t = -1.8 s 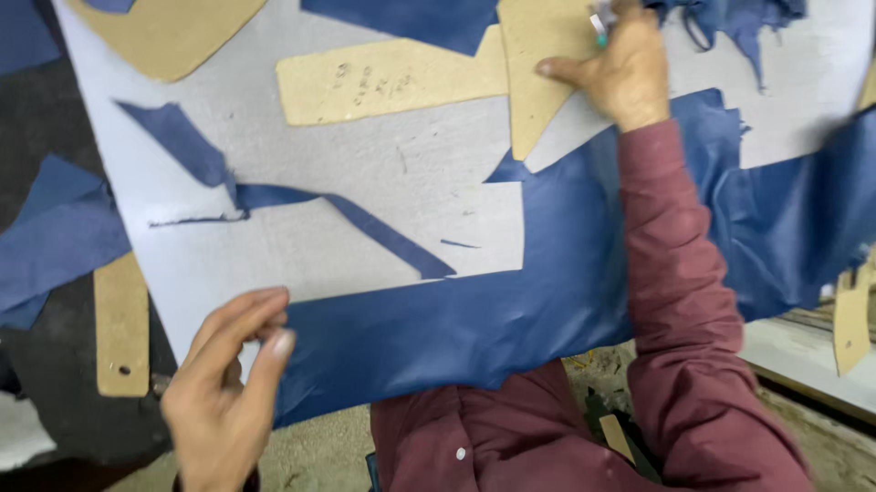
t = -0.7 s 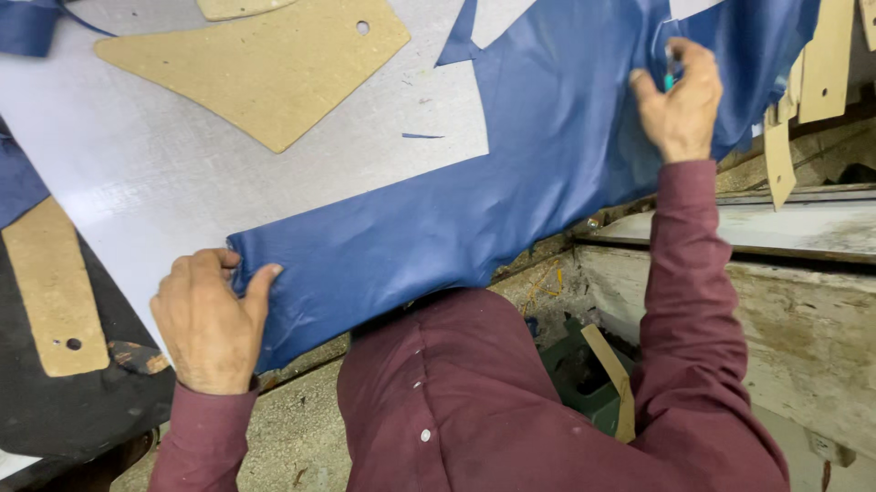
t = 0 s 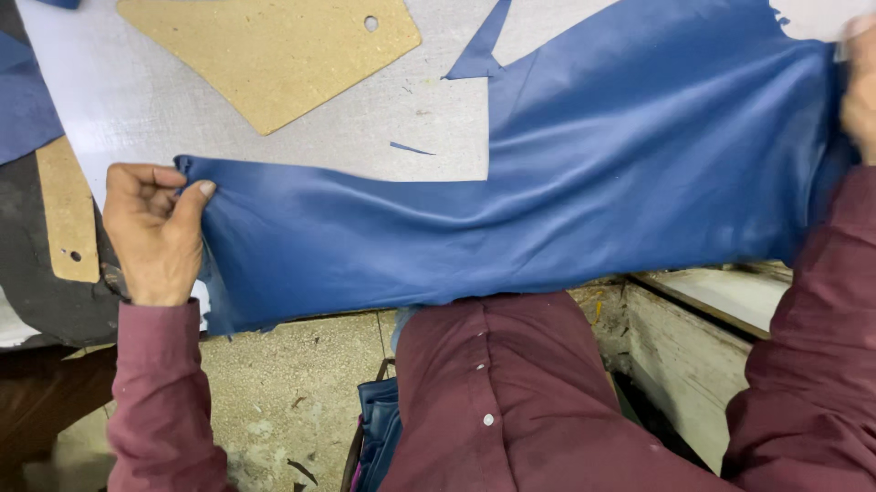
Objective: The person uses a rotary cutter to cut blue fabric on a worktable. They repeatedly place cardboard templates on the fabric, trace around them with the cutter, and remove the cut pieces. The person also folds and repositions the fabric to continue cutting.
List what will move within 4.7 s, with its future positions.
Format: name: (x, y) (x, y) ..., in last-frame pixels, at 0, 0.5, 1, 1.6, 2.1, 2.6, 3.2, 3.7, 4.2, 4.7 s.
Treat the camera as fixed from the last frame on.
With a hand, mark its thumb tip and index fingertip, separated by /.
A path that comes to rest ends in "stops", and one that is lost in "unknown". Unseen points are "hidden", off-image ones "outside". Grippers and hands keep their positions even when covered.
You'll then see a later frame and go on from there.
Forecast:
large blue leather sheet: (561, 191) (552, 188) (551, 103) (613, 74) stops
pointed cardboard template with hole: (281, 52) (281, 52) (281, 52) (281, 52) (281, 52) (281, 52) (281, 52) outside (431, 2) outside
teal-handled cutter knife: (794, 94) (821, 86) (663, 175) (480, 277) (446, 299) (579, 206) (516, 96) outside (561, 148) (561, 136)
left hand: (208, 181)/(176, 181) (213, 159)/(194, 138) (247, 102)/(207, 67) (233, 84)/(242, 34) (195, 5)/outside (486, 269)/(482, 171) (394, 123)/(340, 27) (371, 134)/(296, 55) (356, 95)/(290, 31) outside/(179, 404)
right hand: (755, 56)/(790, 48) (735, 69)/(785, 46) unknown

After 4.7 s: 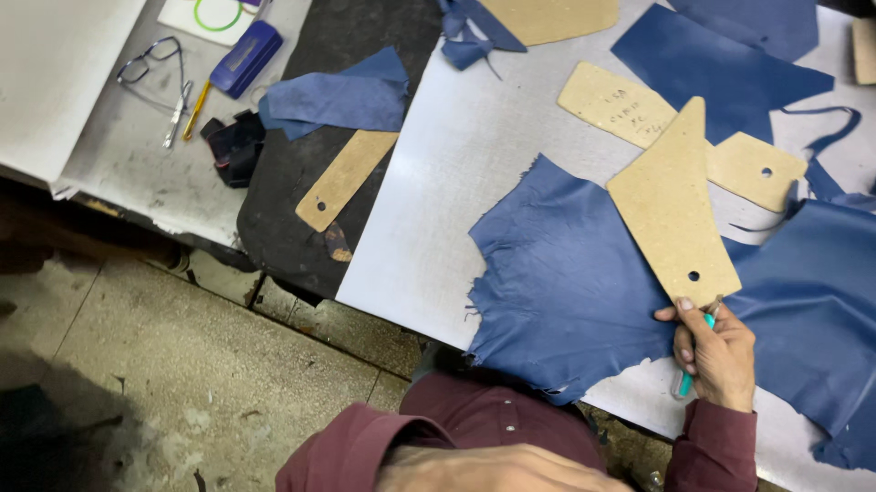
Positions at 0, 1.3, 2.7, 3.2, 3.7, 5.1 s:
pointed cardboard template with hole: (671, 205) (700, 284) (712, 243) (658, 223) (660, 363) (565, 371)
teal-handled cutter knife: (702, 335) (698, 418) (643, 365) (645, 418) (695, 478) (720, 441)
left hand: outside/(674, 422) (573, 267)/(569, 191) (620, 302)/(619, 262) (581, 244)/(592, 221) (573, 383)/(579, 337) (491, 337)/(521, 314)
right hand: (684, 301)/(672, 313) (707, 380)/(696, 370) (638, 332)/(620, 330) (644, 384)/(646, 363) (667, 442)/(671, 416) (681, 416)/(712, 390)

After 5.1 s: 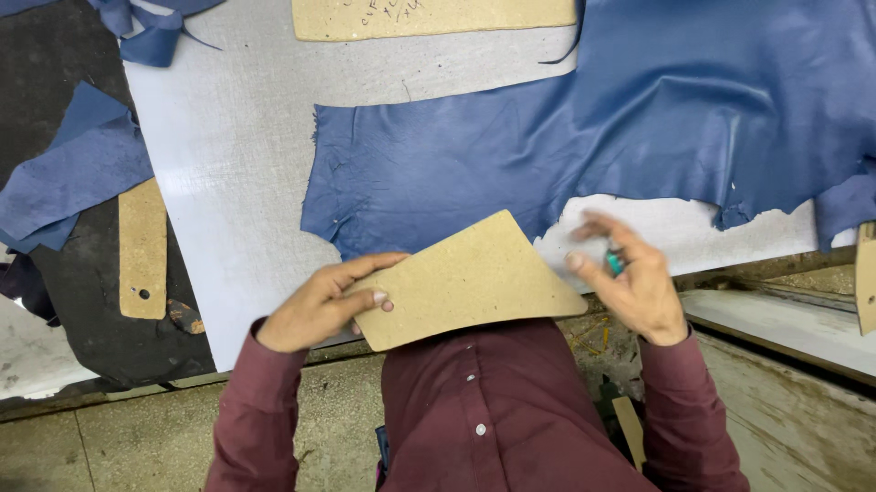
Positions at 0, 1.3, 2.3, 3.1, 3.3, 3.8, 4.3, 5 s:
pointed cardboard template with hole: (472, 280) (449, 183) (439, 185) (441, 190) (436, 186) (442, 192) (432, 188) (462, 206)
teal-handled cutter knife: (615, 262) (516, 251) (511, 306) (541, 325) (527, 331) (514, 321) (502, 211) (536, 216)
left hand: (382, 297)/(402, 258) (328, 207)/(324, 191) (319, 173)/(316, 146) (345, 175)/(343, 155) (337, 180)/(338, 155) (335, 183)/(347, 132) (329, 175)/(337, 110) (295, 213)/(288, 175)
right hand: (576, 261)/(591, 221) (487, 250)/(506, 246) (488, 295)/(501, 262) (524, 304)/(526, 288) (516, 312)/(516, 296) (499, 303)/(510, 280) (455, 224)/(493, 163) (496, 215)/(525, 194)

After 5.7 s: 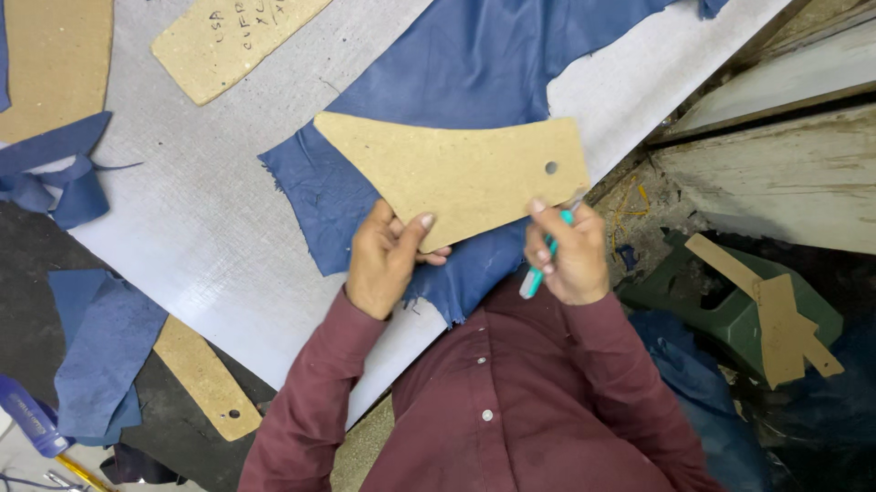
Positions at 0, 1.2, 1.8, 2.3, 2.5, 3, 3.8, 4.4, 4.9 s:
pointed cardboard template with hole: (452, 175) (414, 193) (414, 194) (413, 189) (411, 187) (410, 190) (410, 189) (412, 185) (413, 182)
left hand: (431, 217)/(427, 206) (318, 170)/(310, 149) (313, 172)/(306, 145) (316, 175)/(303, 147) (307, 172)/(302, 137) (273, 164)/(272, 127) (292, 165)/(291, 157) (293, 164)/(294, 155) (295, 160)/(293, 147)
right hand: (531, 206)/(535, 204) (532, 220)/(541, 196) (537, 236)/(539, 210) (550, 245)/(540, 198) (552, 246)/(542, 198) (544, 234)/(537, 185) stops

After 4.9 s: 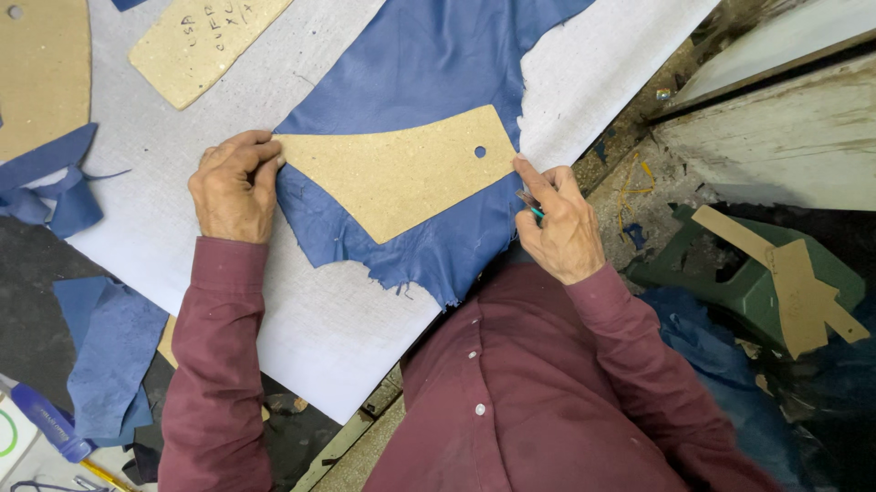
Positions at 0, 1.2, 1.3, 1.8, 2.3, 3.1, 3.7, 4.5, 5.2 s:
teal-handled cutter knife: (535, 210) (318, 126) (293, 125) (459, 129) (542, 141) (558, 191) (469, 219) (538, 187) (464, 228)
left hand: (278, 158)/(275, 145) (424, 212)/(351, 161) (424, 212)/(352, 167) (419, 220)/(348, 171) (419, 219)/(376, 156) (393, 212)/(425, 144) (375, 175)/(428, 145) (366, 153)/(396, 120) (375, 142)/(389, 129)
right hand: (528, 212)/(518, 161) (336, 134)/(321, 114) (316, 133)/(291, 115) (436, 144)/(414, 122) (532, 134)/(530, 115) (541, 196)/(535, 180) (403, 255)/(390, 237) (521, 194)/(517, 172) (324, 197)/(317, 193)

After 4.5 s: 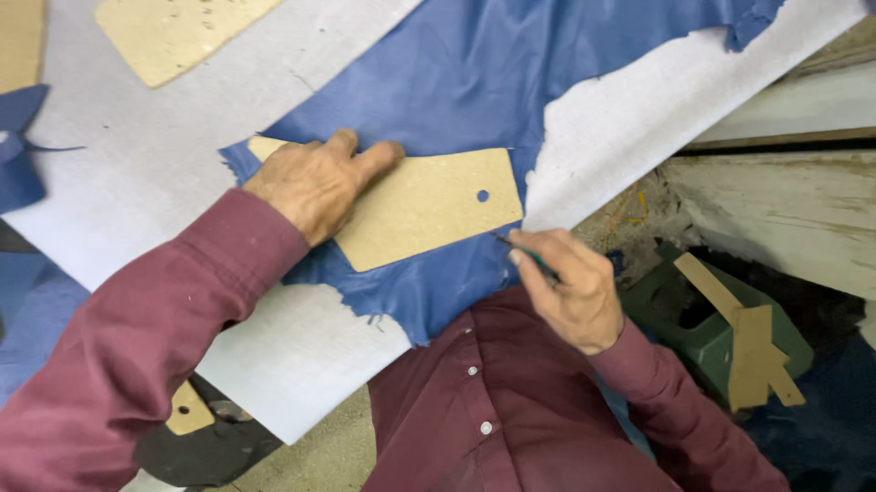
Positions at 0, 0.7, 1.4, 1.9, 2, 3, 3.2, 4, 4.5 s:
pointed cardboard template with hole: (397, 202) (397, 202) (397, 202) (397, 202) (397, 202) (397, 202) (397, 202) (561, 1) (567, 12)
teal-handled cutter knife: (531, 254) (446, 276) (371, 295) (341, 100) (310, 91) outside (397, 46) outside (569, 177)
left hand: (356, 173)/(396, 141) (370, 153)/(389, 140) (362, 157)/(370, 153) (360, 207)/(340, 156) (363, 207)/(344, 154) (344, 210)/(335, 158) (306, 207)/(277, 167) (294, 162)/(259, 132) (298, 159)/(275, 153)
right hand: (512, 255)/(513, 234) (304, 206)/(297, 201) (375, 314)/(375, 293) (331, 131)/(309, 117) (306, 125)/(282, 113) (315, 77)/(294, 68) (392, 71)/(371, 33) (632, 19)/outside (536, 167)/(542, 147)

